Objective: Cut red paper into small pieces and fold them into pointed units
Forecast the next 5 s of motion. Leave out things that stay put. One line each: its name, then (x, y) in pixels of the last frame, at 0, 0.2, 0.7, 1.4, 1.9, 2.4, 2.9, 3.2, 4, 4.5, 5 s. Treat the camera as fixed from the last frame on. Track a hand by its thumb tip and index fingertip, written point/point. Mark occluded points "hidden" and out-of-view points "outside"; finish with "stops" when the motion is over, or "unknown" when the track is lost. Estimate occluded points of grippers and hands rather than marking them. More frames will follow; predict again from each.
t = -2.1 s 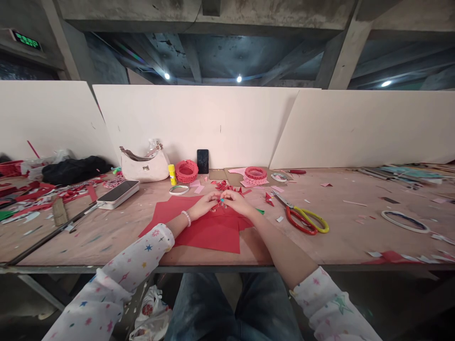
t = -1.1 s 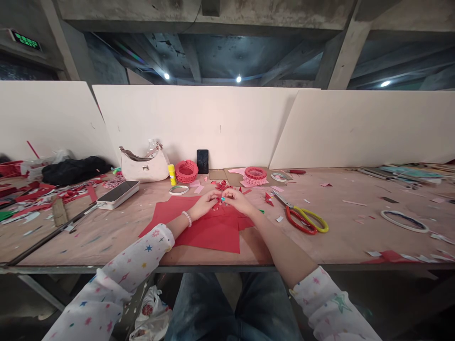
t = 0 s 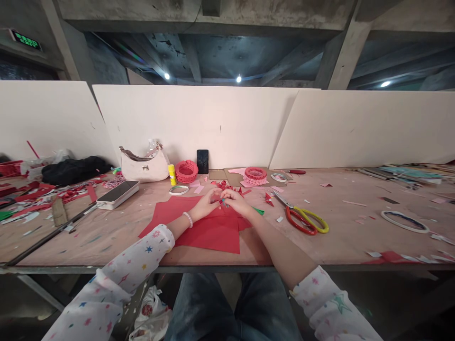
left hand: (222, 203)/(224, 190) (220, 203)/(223, 189) (220, 200)/(223, 192) (223, 204)/(222, 201) (220, 197)/(221, 196) (221, 198)/(221, 200) stops

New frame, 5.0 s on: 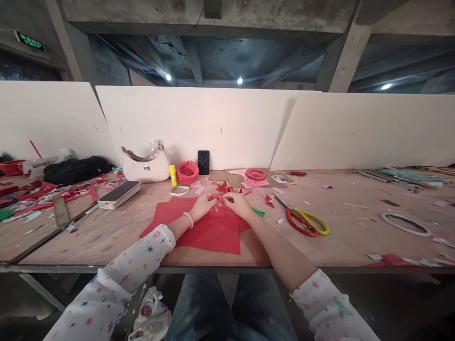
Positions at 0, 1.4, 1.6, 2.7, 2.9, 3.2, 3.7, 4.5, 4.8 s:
left hand: (220, 199)/(220, 200) (217, 196)/(219, 199) (217, 197)/(218, 199) (219, 199)/(219, 200) (220, 200)/(219, 201) (221, 200)/(221, 202) (219, 206)/(222, 210) (218, 200)/(224, 203) (223, 202)/(225, 204)
right hand: (225, 200)/(220, 200) (224, 199)/(217, 198) (223, 200)/(217, 199) (223, 201)/(224, 205) (223, 202)/(224, 205) (225, 203)/(226, 205) (224, 204)/(225, 208) (225, 203)/(223, 204) (225, 203)/(224, 202)

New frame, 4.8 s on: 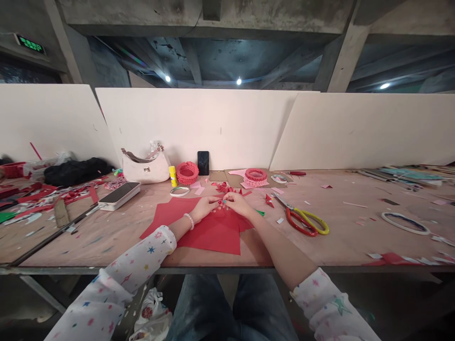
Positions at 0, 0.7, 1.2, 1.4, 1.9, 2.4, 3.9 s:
small folded red paper piece: (220, 203) (222, 205) (225, 204) (232, 193) hidden hidden hidden
left hand: (223, 202)/(225, 204) (222, 205)/(223, 210) (221, 209)/(225, 208) (218, 212)/(225, 211) (219, 210)/(222, 213) (218, 202)/(223, 203) (223, 210)/(220, 213)
right hand: (225, 203)/(224, 202) (224, 203)/(225, 203) (226, 200)/(224, 201) (235, 192)/(232, 193) (242, 193)/(241, 183) (223, 207)/(220, 209) (224, 204)/(227, 202)

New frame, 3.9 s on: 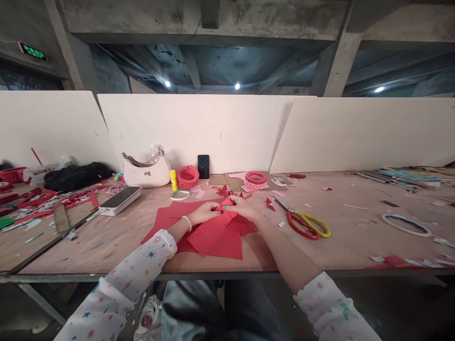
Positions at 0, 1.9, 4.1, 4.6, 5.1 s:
left hand: (224, 213)/(222, 216) (224, 209)/(222, 216) (209, 206)/(210, 206) stops

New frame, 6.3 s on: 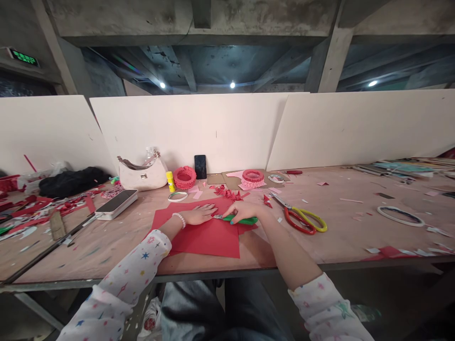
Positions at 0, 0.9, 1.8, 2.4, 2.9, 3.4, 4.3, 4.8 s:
green utility knife: (238, 220) (240, 226) (241, 225) (238, 228) (235, 230) (235, 230) (238, 225) (240, 221)

